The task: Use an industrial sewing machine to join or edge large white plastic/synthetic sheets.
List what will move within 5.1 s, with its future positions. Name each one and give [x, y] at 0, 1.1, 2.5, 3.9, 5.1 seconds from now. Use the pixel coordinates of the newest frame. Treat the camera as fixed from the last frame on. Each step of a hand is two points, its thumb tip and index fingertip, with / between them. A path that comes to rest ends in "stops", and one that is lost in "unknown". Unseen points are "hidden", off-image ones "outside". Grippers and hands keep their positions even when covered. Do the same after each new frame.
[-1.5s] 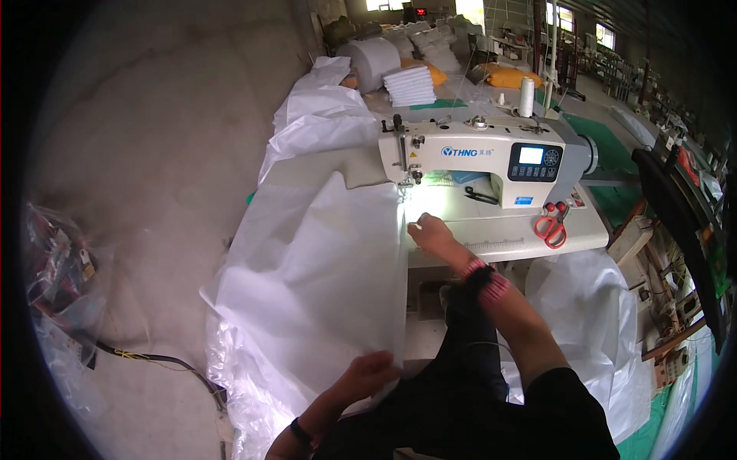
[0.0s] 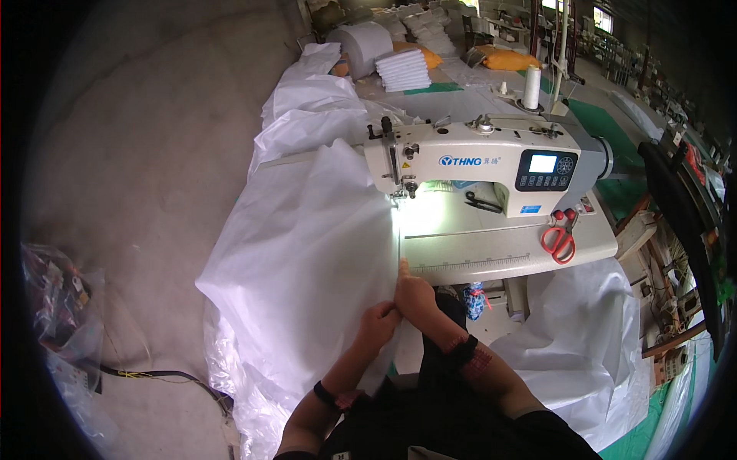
large white plastic sheet: [311, 251] [311, 224] [309, 245] [318, 254] [313, 245]
left hand: [399, 311]/[402, 313] [303, 228]/[294, 215] [335, 266]/[323, 246] [375, 305]/[362, 300] [389, 310]/[384, 297]
right hand: [402, 285]/[410, 260] [399, 232]/[409, 232] [386, 310]/[372, 311] [391, 360]/[403, 355] [418, 302]/[399, 312]

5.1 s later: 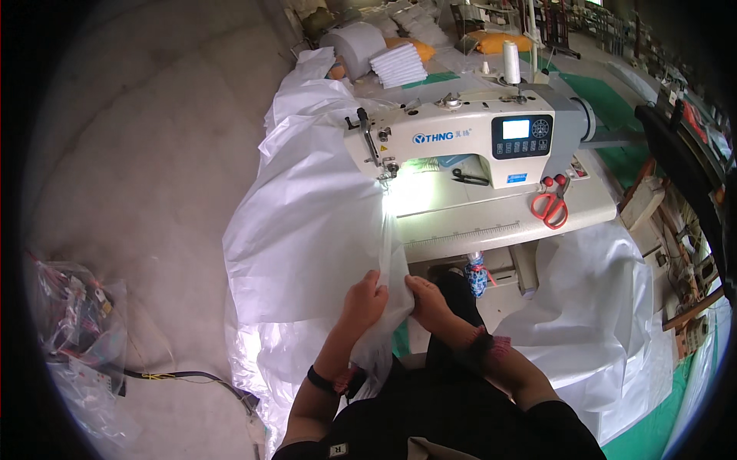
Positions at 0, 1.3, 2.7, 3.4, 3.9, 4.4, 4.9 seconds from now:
large white plastic sheet: [309, 230] [305, 237] [305, 221] [314, 207] [312, 209] [305, 214] [294, 228]
left hand: [383, 285]/[378, 274] [385, 312]/[377, 316] [330, 271]/[313, 245] [312, 239]/[302, 218] [279, 240]/[282, 229] [218, 240]/[221, 228] [387, 371]/[382, 377]
right hand: [410, 276]/[394, 287] [363, 377]/[366, 378] [402, 258]/[403, 238] [392, 214]/[396, 215] [395, 216]/[398, 217] [392, 210]/[397, 214] [386, 282]/[386, 293]

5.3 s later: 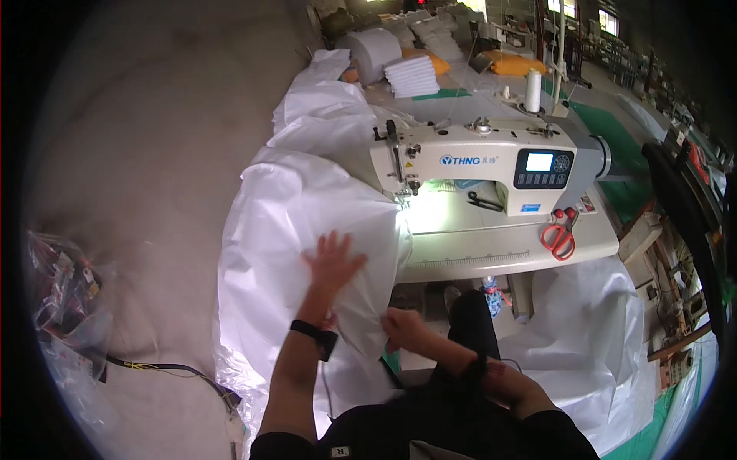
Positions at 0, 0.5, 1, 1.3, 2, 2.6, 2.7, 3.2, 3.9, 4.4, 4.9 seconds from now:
large white plastic sheet: [311, 236] [317, 220] [318, 202] [323, 229] [312, 239] [306, 280] [309, 283] [307, 284] [311, 267] [320, 252] [320, 253]
left hand: [363, 257]/[346, 237] [332, 247]/[324, 230] [276, 233]/[272, 220] [290, 254]/[285, 243] [293, 245]/[288, 232] [399, 384]/[403, 376] [377, 375]/[377, 368] [348, 357]/[338, 342] [315, 391]/[312, 391] [347, 302]/[344, 293] [388, 369]/[382, 365]
right hand: [389, 325]/[389, 328] [361, 309]/[354, 298] [356, 278]/[356, 268] [349, 358]/[341, 355] [376, 400]/[365, 402] [379, 335]/[382, 341] [392, 335]/[396, 340] [380, 342]/[377, 342] [370, 354]/[370, 360] [397, 345]/[389, 349] [392, 320]/[389, 326]

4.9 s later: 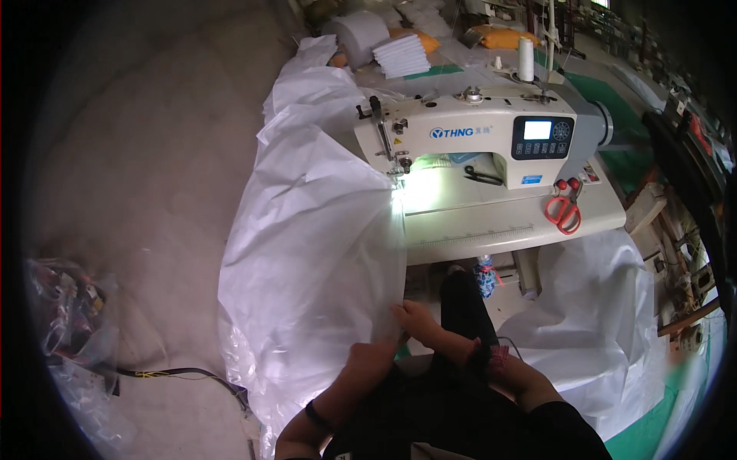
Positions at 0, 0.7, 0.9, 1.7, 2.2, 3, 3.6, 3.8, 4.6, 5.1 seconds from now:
left hand: [392, 358]/[386, 354] [317, 303]/[308, 293] [332, 332]/[332, 327] [305, 283]/[292, 261] [231, 264]/[235, 257] [402, 305]/[389, 298] [351, 286]/[347, 275] [351, 279]/[347, 272] [405, 310]/[400, 306] [413, 314]/[408, 311]
right hand: [393, 306]/[391, 313] [393, 319]/[392, 319] [399, 318]/[398, 317] [400, 317]/[397, 319] [395, 317]/[392, 320] [388, 330]/[386, 321] [393, 324]/[391, 326] [392, 314]/[389, 318] [415, 251]/[423, 251] [405, 206]/[410, 202]

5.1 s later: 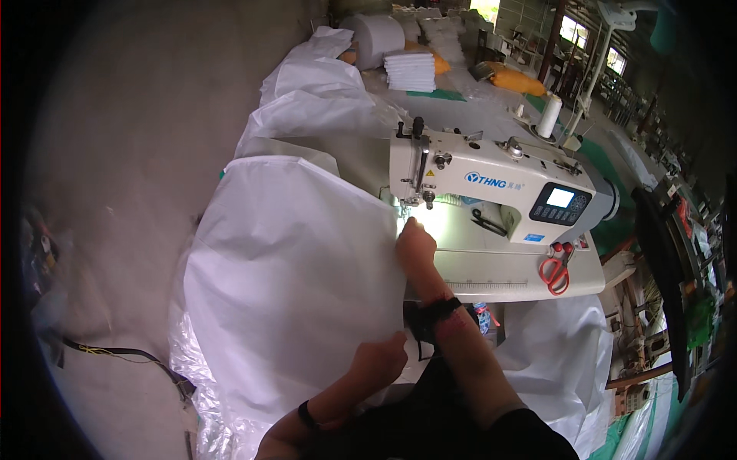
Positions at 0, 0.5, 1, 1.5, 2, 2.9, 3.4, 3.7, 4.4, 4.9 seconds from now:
large white plastic sheet: [302, 259] [293, 259] [298, 269] [295, 274] [296, 261] [301, 222] [287, 238] [279, 227] [272, 215] [288, 236]
left hand: [402, 352]/[398, 348] [397, 340]/[390, 339] [384, 350]/[380, 350] [401, 347]/[395, 346] [395, 321]/[395, 318] [297, 232]/[288, 213] [318, 321]/[304, 297] [264, 313]/[243, 290] [241, 213]/[246, 217] [250, 244]/[244, 231]
right hand: [405, 235]/[411, 231] [404, 241]/[405, 236] [339, 382]/[335, 370] [399, 268]/[408, 259] [402, 291]/[409, 269] [400, 234]/[403, 234] [349, 320]/[340, 323] [332, 263]/[333, 256] [281, 278]/[270, 257] [324, 356]/[316, 347]

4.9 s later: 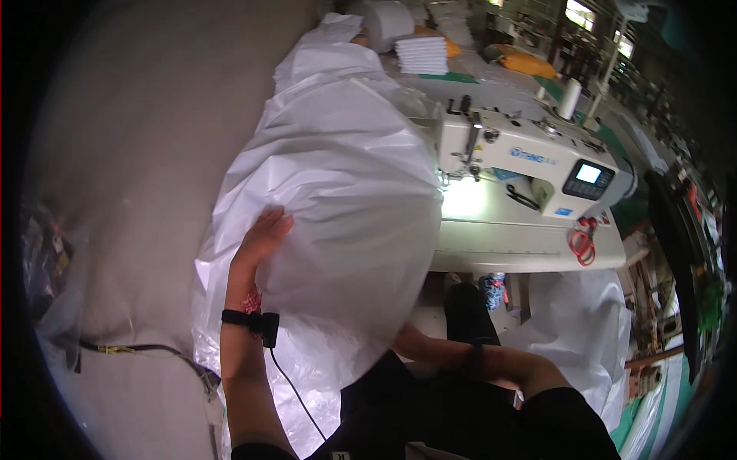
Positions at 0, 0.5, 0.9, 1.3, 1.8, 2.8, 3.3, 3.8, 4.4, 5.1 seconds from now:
large white plastic sheet: [334, 213] [340, 195] [340, 200] [341, 227] [346, 238] [335, 236] [346, 244] [347, 287] [340, 272] [346, 236]
left hand: [292, 222]/[282, 211] [298, 201]/[287, 182] [292, 200]/[278, 183] [345, 248]/[337, 228] [395, 303]/[385, 280] [330, 303]/[333, 289] [385, 371]/[387, 364] [397, 385]/[406, 374] [413, 370]/[396, 345] [427, 359]/[419, 359]
right hand: [375, 332]/[365, 324] [400, 355]/[385, 346] [410, 377]/[404, 379] [411, 381]/[401, 379] [426, 353]/[413, 350] [404, 368]/[400, 370] [392, 383]/[397, 387] [400, 414]/[389, 407] [395, 407]/[390, 404] [387, 350]/[384, 343]

